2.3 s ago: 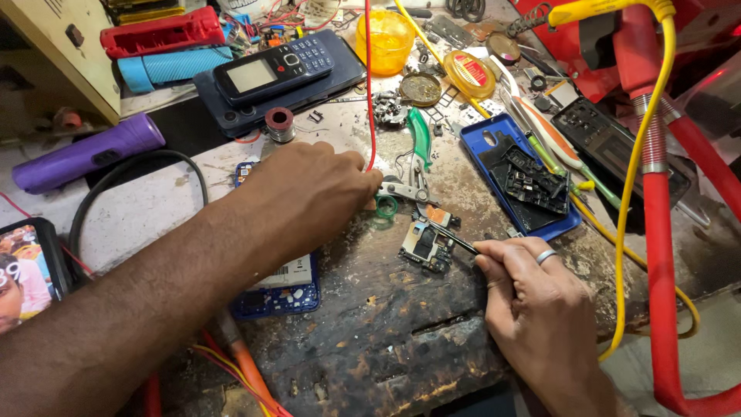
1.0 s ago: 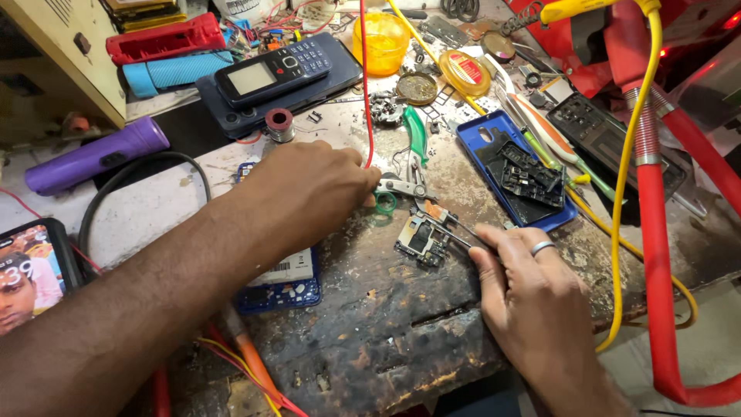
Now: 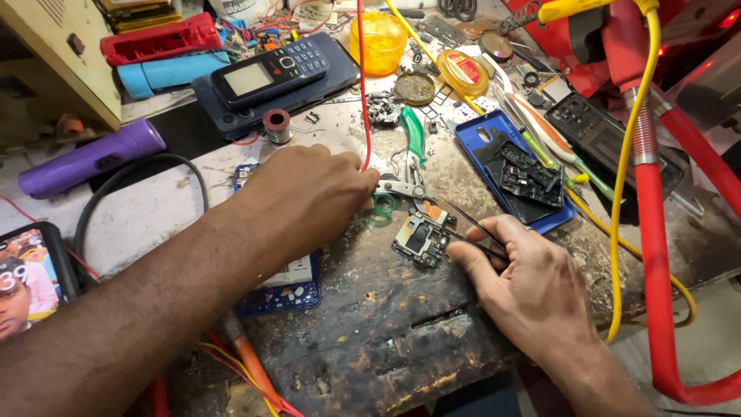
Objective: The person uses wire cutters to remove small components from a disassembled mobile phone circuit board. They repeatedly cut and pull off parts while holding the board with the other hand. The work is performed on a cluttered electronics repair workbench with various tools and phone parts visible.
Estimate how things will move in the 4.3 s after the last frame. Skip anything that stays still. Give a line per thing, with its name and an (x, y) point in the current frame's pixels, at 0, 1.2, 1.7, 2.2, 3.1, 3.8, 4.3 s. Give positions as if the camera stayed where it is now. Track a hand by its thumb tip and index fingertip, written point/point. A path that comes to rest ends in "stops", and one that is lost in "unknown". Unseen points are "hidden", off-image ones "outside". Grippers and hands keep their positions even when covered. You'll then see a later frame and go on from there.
green-handled wire cutters: (404, 183) (407, 182) (431, 146) (552, 163) (432, 78) outside (625, 137)
black tweezers: (478, 237) (492, 230) (511, 226) stops
left hand: (361, 199)/(354, 187) (357, 192)/(353, 182) (390, 158)/(380, 150) (457, 116)/(440, 173) (370, 66)/(392, 75) outside/(359, 15) (473, 115)/(477, 132)
right hand: (456, 248)/(477, 238) (487, 235)/(497, 218) (500, 213)/(522, 170) (623, 228)/(553, 175) (456, 118)/(469, 100) (510, 79)/(518, 42) outside/(577, 118)

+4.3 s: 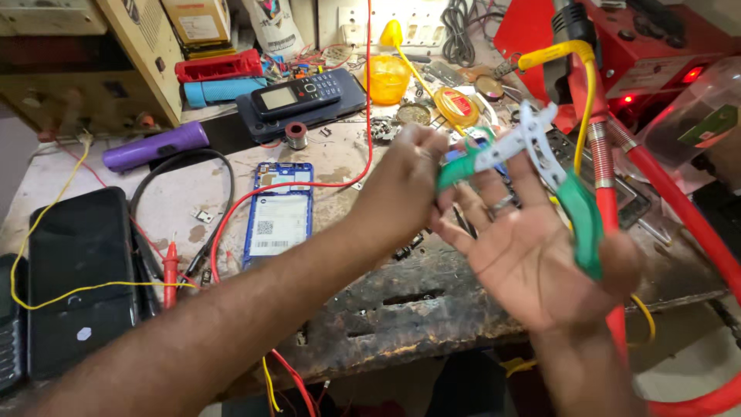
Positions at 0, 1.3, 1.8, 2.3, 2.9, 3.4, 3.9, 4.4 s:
green-handled wire cutters: (535, 156) (544, 288) (537, 289) (469, 269) (470, 266) (498, 240) (476, 254) (446, 264)
small phone circuit board: (409, 246) (400, 226) (396, 226) (404, 216) (372, 221) (372, 221) (370, 224) (381, 216)
left hand: (440, 139)/(448, 154) (399, 259)/(376, 204) (390, 254)/(366, 166) (392, 252)/(374, 150) (367, 199)/(336, 125) (366, 271)/(347, 198) (357, 254)/(344, 207) (375, 242)/(367, 194)
right hand: (626, 239)/(499, 140) (565, 268)/(528, 246) (547, 268)/(517, 259) (459, 328)/(478, 233) (460, 321)/(477, 227) (464, 285)/(519, 202) (457, 302)/(489, 216) (441, 318)/(451, 228)

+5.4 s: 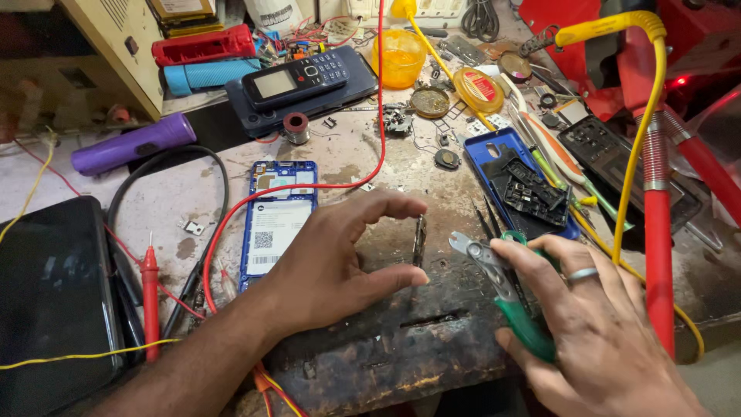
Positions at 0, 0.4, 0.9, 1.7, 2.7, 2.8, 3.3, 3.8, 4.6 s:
green-handled wire cutters: (504, 287) (502, 279) (494, 283) (474, 268) (537, 262) (576, 250) (669, 251) (661, 252) (560, 250)
black tweezers: (492, 229) (492, 229) (492, 229) (492, 229) (492, 229) (492, 229) (465, 248) (462, 244) (327, 173)
small phone circuit board: (420, 241) (408, 237) (407, 240) (407, 237) (397, 235) stops
left hand: (425, 280)/(422, 201) (406, 267)/(388, 128) (391, 272)/(371, 129) (407, 272)/(382, 124) (393, 231)/(406, 210) (421, 273)/(442, 261) (539, 302)/(526, 296) (532, 300)/(518, 296) (340, 176)/(332, 159)
right hand: (504, 338)/(505, 246) (495, 333)/(506, 240) (487, 334)/(494, 240) (485, 318)/(466, 230) (536, 308)/(535, 223) (561, 293)/(581, 213) (616, 287)/(672, 214) (608, 291)/(672, 221) (526, 289)/(560, 209)

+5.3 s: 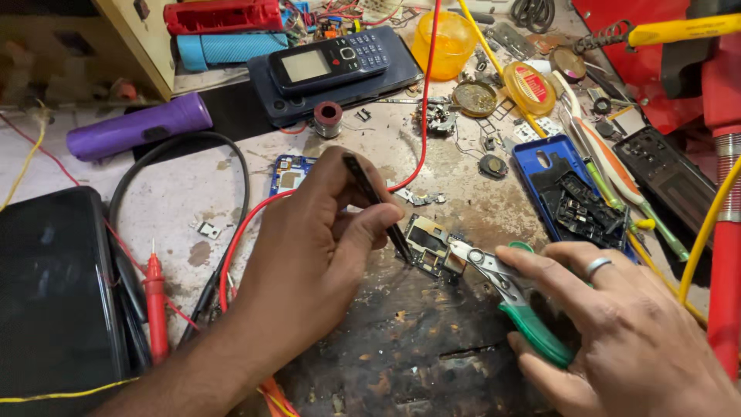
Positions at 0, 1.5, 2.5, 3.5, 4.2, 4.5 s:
green-handled wire cutters: (509, 290) (502, 294) (508, 281) (508, 279) (509, 278) (495, 269)
black tweezers: (379, 206) (385, 209) (361, 186) (362, 180) (368, 185) (369, 189)
small phone circuit board: (435, 249) (432, 253) (409, 234) stops
left hand: (392, 210)/(372, 201) (397, 219)/(366, 191) (378, 192)/(364, 170) (376, 180)/(358, 158) (382, 189)/(364, 179) (386, 191)/(364, 185)
right hand: (522, 343)/(505, 251) (515, 342)/(504, 255) (516, 334)/(510, 239) (516, 332)/(510, 239) (516, 328)/(512, 236) (509, 324)/(495, 224)

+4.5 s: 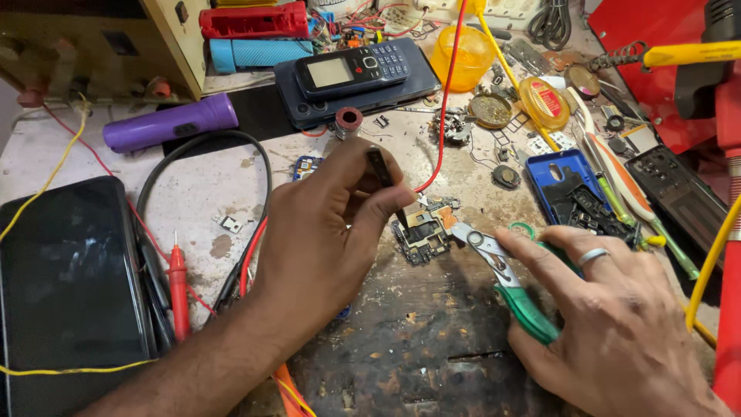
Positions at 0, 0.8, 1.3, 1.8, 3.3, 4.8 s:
green-handled wire cutters: (506, 273) (486, 254) (481, 250) (480, 237) (508, 229) (533, 284)
black tweezers: (391, 190) (391, 190) (389, 187) (388, 188) (388, 193) (409, 218)
small phone circuit board: (425, 233) (425, 233) (425, 233) (425, 233) (418, 228) (448, 254)
left hand: (409, 192)/(388, 186) (408, 192)/(382, 183) (403, 191)/(381, 179) (408, 192)/(382, 175) (409, 185)/(385, 170) (438, 282)/(413, 201)
right hand: (519, 328)/(508, 230) (500, 306)/(484, 214) (508, 305)/(479, 214) (524, 281)/(469, 197) (526, 278)/(500, 192) (535, 325)/(530, 241)

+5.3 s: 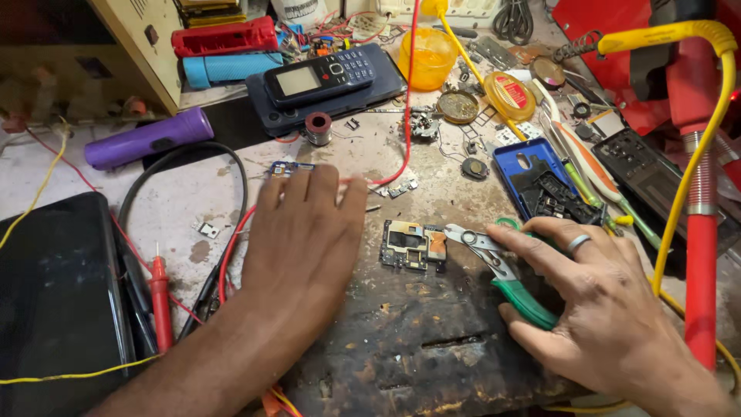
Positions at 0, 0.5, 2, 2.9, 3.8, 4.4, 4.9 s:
green-handled wire cutters: (501, 265) (499, 273) (492, 274) (482, 276) (472, 278) (478, 272) (486, 279)
black tweezers: (359, 211) (297, 236) (293, 238) (296, 238) (295, 237) (292, 240) (303, 232)
left hand: (344, 217)/(355, 180) (428, 289)/(365, 235) (418, 275)/(376, 230) (417, 275)/(387, 228) (414, 273)/(386, 236) (412, 273)/(385, 223) (446, 298)/(395, 188)
right hand: (507, 312)/(493, 227) (508, 320)/(494, 232) (506, 334)/(491, 243) (495, 335)/(480, 246) (487, 326)/(474, 243) (500, 326)/(480, 246) (496, 335)/(490, 243)

